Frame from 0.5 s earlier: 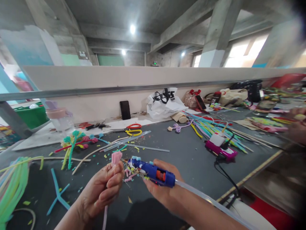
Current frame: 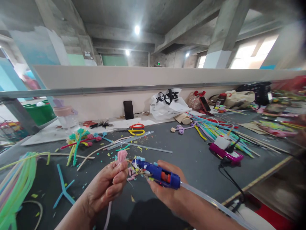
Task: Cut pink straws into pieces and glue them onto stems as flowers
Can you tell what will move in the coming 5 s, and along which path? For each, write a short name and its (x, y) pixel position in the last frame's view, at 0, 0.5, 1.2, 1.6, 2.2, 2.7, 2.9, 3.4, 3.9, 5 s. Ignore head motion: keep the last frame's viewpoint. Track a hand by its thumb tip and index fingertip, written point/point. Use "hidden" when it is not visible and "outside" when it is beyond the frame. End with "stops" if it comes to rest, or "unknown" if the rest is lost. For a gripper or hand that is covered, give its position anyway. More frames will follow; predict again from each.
blue hot glue gun: (160, 175) (157, 175) (151, 166) (156, 164) (159, 166) stops
pink straw flower with stem: (121, 161) (123, 163) (116, 156) (123, 156) (140, 168) (150, 164) (150, 165) (145, 172) (145, 174) (141, 180)
left hand: (148, 164)/(144, 172) (151, 163)/(145, 173) (145, 152)/(142, 159) (150, 157)/(148, 160) (168, 170)/(162, 174) (151, 163)/(150, 162) (147, 165)/(148, 168) (151, 166)/(155, 167) (150, 166)/(148, 166) (157, 169)/(156, 175)
right hand: (174, 177)/(178, 181) (174, 177)/(180, 181) (181, 170)/(182, 169) (194, 175)/(188, 163) (167, 173)/(165, 173) (175, 164)/(176, 169) (176, 165)/(177, 171) (171, 173)/(171, 179) (170, 175)/(169, 180) (166, 182)/(165, 187)

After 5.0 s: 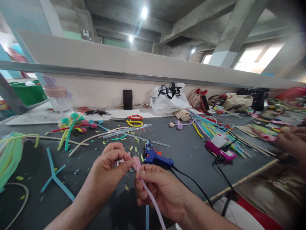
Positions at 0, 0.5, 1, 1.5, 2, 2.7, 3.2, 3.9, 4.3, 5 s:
blue hot glue gun: (156, 158) (156, 158) (156, 158) (156, 158) (156, 158) (156, 158) (156, 158) (156, 158) (152, 153) (174, 127)
pink straw flower with stem: (138, 169) (137, 171) (138, 167) (139, 168) (140, 165) (140, 165) (140, 164) (140, 161) (129, 152) (131, 152)
left hand: (156, 159)/(155, 164) (155, 159)/(156, 163) (156, 156)/(154, 149) (161, 162)/(159, 151) (159, 162)/(156, 146) (154, 164)/(157, 160) (154, 164)/(154, 166) (169, 168)/(167, 179) (158, 158)/(155, 161) (157, 158)/(154, 161)
right hand: (164, 173)/(163, 177) (164, 175)/(163, 178) (165, 170)/(164, 175) (166, 174)/(164, 176) (166, 172)/(166, 176) (165, 172)/(165, 177) (167, 168)/(166, 174) (165, 165)/(163, 171) (186, 164)/(180, 148) (204, 133)/(207, 123)

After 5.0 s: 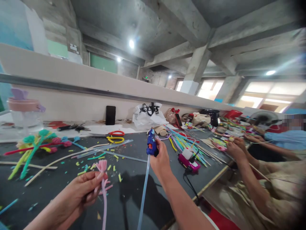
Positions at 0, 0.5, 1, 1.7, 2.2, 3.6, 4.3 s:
blue hot glue gun: (152, 143) (152, 146) (141, 162) (123, 184) (122, 183) (139, 157) (142, 163)
pink straw flower with stem: (103, 172) (104, 176) (97, 175) (91, 176) (91, 176) (101, 174) (116, 173)
left hand: (131, 177)/(128, 180) (132, 177)/(131, 181) (130, 171)/(130, 177) (126, 166)/(121, 177) (127, 167)/(122, 178) (131, 174)/(131, 181) (137, 178)/(134, 177)
right hand: (177, 148)/(180, 139) (177, 151)/(179, 140) (156, 163)/(157, 163) (138, 188)/(141, 188) (138, 187)/(140, 188) (168, 163)/(165, 156) (141, 178)/(143, 182)

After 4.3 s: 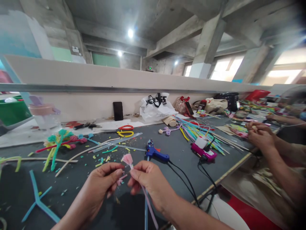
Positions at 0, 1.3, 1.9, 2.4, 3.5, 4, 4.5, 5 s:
pink straw flower with stem: (131, 165) (135, 168) (129, 174) (125, 177) (122, 182) (121, 183) (120, 184) (123, 177)
short pink straw piece: hidden (130, 177) (122, 177) (121, 182) hidden hidden hidden hidden
left hand: (150, 168)/(148, 168) (151, 181)/(150, 179) (141, 175)/(144, 176) (140, 176)/(143, 179) (141, 173)/(140, 180) (141, 173)/(140, 181) (141, 173)/(139, 183) (142, 174)/(142, 163)
right hand: (154, 168)/(157, 173) (156, 174)/(164, 174) (157, 165)/(151, 178) (152, 171)/(153, 183) (149, 178)/(149, 187) (147, 178)/(149, 188) (148, 178)/(149, 188) (152, 175)/(152, 183)

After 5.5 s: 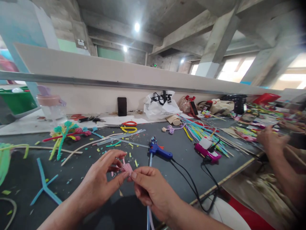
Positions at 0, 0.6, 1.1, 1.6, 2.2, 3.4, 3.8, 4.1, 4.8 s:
pink straw flower with stem: (129, 170) (141, 161) (141, 159) (143, 157) (150, 153) (138, 162) (137, 164) (137, 164) (133, 158)
left hand: (150, 171)/(151, 156) (140, 158)/(139, 146) (119, 143)/(119, 143) (125, 162)/(124, 165) (159, 160)/(158, 157) (163, 163)/(165, 167) (159, 161)/(162, 171) (161, 163)/(164, 170) (157, 162)/(157, 164)
right hand: (156, 171)/(158, 184) (166, 166)/(172, 170) (175, 156)/(178, 166) (173, 159)/(176, 164) (175, 155)/(176, 157) (165, 163)/(162, 169) (165, 165)/(163, 170) (165, 166)/(162, 170) (185, 153)/(180, 140)

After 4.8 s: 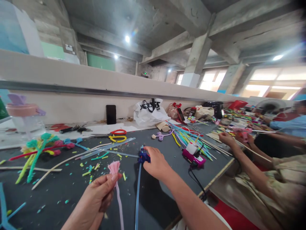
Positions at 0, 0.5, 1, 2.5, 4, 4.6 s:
blue hot glue gun: (143, 156) (148, 147) (143, 165) (137, 179) (140, 156) (145, 162)
pink straw flower with stem: (115, 174) (114, 174) (108, 171) (102, 170) (109, 171) (117, 178)
left hand: (142, 176)/(143, 178) (142, 174)/(144, 177) (136, 168)/(141, 170) (134, 167)/(135, 169) (137, 170)/(140, 172) (147, 177)/(146, 182)
right hand: (173, 162)/(168, 148) (177, 155)/(175, 144) (162, 168)/(164, 158) (158, 180)/(163, 184) (167, 162)/(167, 158) (148, 175)/(139, 180)

